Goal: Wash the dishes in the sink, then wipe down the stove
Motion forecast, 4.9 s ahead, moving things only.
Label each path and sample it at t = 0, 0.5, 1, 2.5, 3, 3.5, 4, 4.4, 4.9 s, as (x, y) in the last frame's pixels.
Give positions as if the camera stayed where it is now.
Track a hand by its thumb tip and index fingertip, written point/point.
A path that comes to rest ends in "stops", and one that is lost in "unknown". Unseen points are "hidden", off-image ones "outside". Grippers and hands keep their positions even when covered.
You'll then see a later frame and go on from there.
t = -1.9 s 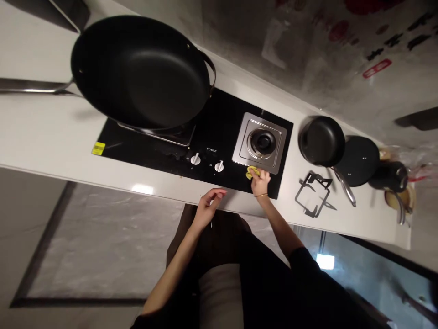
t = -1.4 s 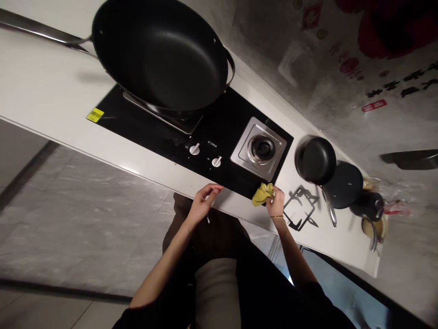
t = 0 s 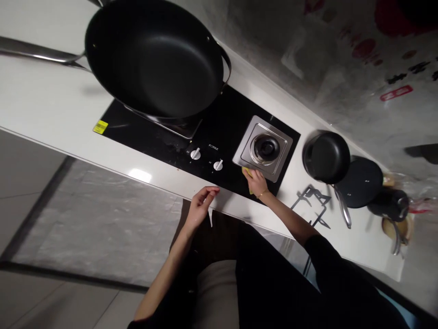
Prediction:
yellow cleaning cloth: (248, 176) (237, 168) (246, 175) (218, 174) (233, 159) (256, 175) (244, 166) (269, 172) (234, 163)
left hand: (215, 190)/(218, 189) (228, 200)/(231, 197) (240, 202)/(240, 200) (199, 191)/(203, 191) (167, 182)/(175, 182) (178, 183)/(184, 182) (209, 186)/(212, 184) (222, 187)/(223, 186) (223, 187)/(224, 186)
right hand: (247, 176)/(239, 168) (242, 174)/(234, 166) (247, 180)/(243, 172) (221, 180)/(221, 172) (233, 157)/(231, 151) (266, 169)/(264, 167) (249, 166)/(250, 157) (272, 167)/(275, 161) (240, 156)/(242, 151)

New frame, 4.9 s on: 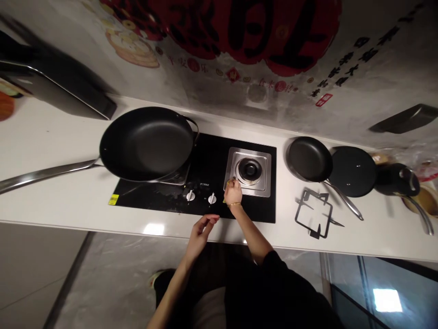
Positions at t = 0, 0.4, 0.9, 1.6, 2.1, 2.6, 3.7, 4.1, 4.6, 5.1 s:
yellow cleaning cloth: (227, 192) (224, 182) (221, 170) (235, 206) (202, 206) (203, 177) (193, 210) (231, 211) (192, 204) (245, 230)
left hand: (216, 219)/(218, 218) (216, 218)/(219, 217) (202, 226)/(207, 224) (183, 228)/(190, 224) (150, 236)/(161, 232) (151, 242)/(162, 238) (153, 244)/(165, 237) (156, 236)/(167, 229) (150, 237)/(160, 230) (165, 245)/(172, 239)
right hand: (231, 185)/(232, 179) (226, 178)/(223, 171) (224, 171)/(219, 164) (236, 209)/(235, 199) (199, 215)/(199, 203) (202, 176)/(206, 168) (199, 210)/(197, 203) (234, 214)/(235, 204) (194, 212)/(191, 199) (243, 234)/(249, 226)

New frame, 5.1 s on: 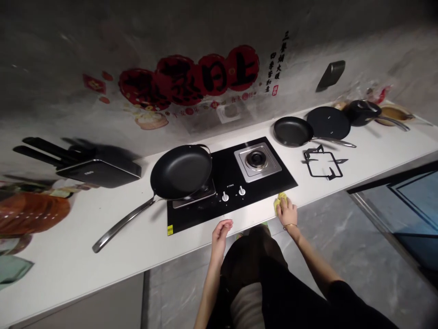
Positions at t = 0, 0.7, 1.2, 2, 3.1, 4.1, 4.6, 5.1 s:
yellow cleaning cloth: (280, 201) (279, 193) (291, 197) (293, 164) (286, 196) (237, 202) (213, 203) (207, 213)
left hand: (230, 222)/(231, 221) (237, 220)/(237, 219) (273, 207)/(272, 208) (295, 204)/(294, 204) (273, 213)/(274, 213) (230, 219)/(231, 209) (190, 236)/(190, 227) (194, 236)/(195, 228)
right hand: (280, 204)/(281, 197) (283, 202)/(280, 191) (291, 204)/(289, 196) (299, 169)/(290, 164) (287, 202)/(285, 194) (236, 208)/(234, 201) (215, 210)/(209, 201) (210, 214)/(205, 206)

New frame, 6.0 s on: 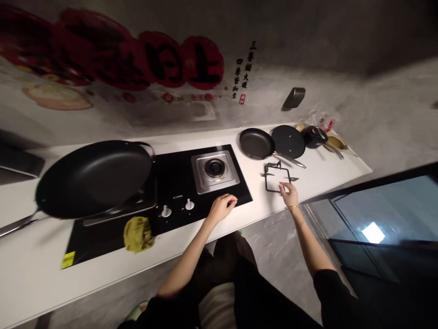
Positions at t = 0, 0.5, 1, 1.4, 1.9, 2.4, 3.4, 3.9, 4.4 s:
square black burner grate: (277, 177) (278, 177) (273, 181) (220, 167) (215, 169) (215, 168) (206, 172) stops
left hand: (235, 200)/(238, 203) (263, 176)/(264, 172) (258, 175)/(256, 176) (205, 167)/(205, 168) (197, 170)/(197, 171) (195, 171)/(195, 168) outside outside outside
right hand: (279, 185)/(279, 183) (295, 179)/(293, 178) (291, 177)/(290, 179) (242, 161)/(242, 163) (232, 162)/(233, 163) (232, 163)/(230, 162) outside/(12, 269) outside outside/(14, 283)

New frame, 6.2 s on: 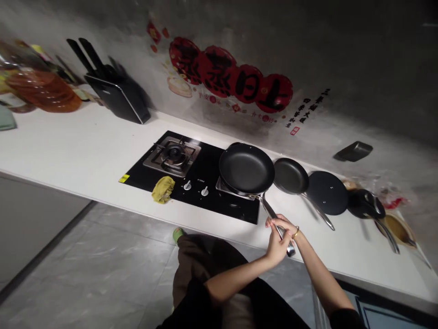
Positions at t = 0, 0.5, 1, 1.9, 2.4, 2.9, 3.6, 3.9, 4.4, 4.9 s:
yellow cleaning cloth: (163, 189) (163, 189) (163, 188) (199, 178) (172, 189) (199, 203) (161, 192) (198, 203) (197, 206) (194, 205)
left hand: (291, 232)/(282, 224) (276, 231)/(275, 226) (157, 197)/(161, 196) (121, 186)/(128, 191) (130, 180)/(137, 184) (136, 181)/(143, 185) (123, 178)/(131, 182) (126, 178)/(133, 182) (134, 181)/(140, 185) (140, 182)/(145, 187)

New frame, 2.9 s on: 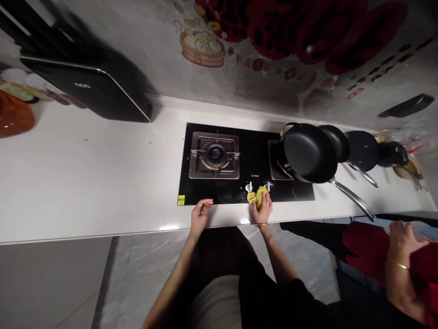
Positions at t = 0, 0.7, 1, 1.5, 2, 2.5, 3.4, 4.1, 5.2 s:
yellow cleaning cloth: (257, 196) (219, 198) (255, 196) (254, 197) (250, 197) (225, 201) (220, 200) (241, 197) (255, 187)
left hand: (209, 202)/(212, 202) (197, 205)/(201, 204) (199, 203)/(203, 202) (208, 203)/(211, 203) (215, 203)/(218, 203) (211, 204)/(213, 204) (203, 207)/(206, 208) stops
right hand: (257, 200)/(263, 192) (225, 203)/(222, 196) (260, 203)/(260, 192) (256, 198)/(254, 187) (255, 205)/(251, 192) (232, 207)/(226, 194) (228, 207)/(220, 194) (241, 205)/(240, 191) (256, 193)/(251, 184)

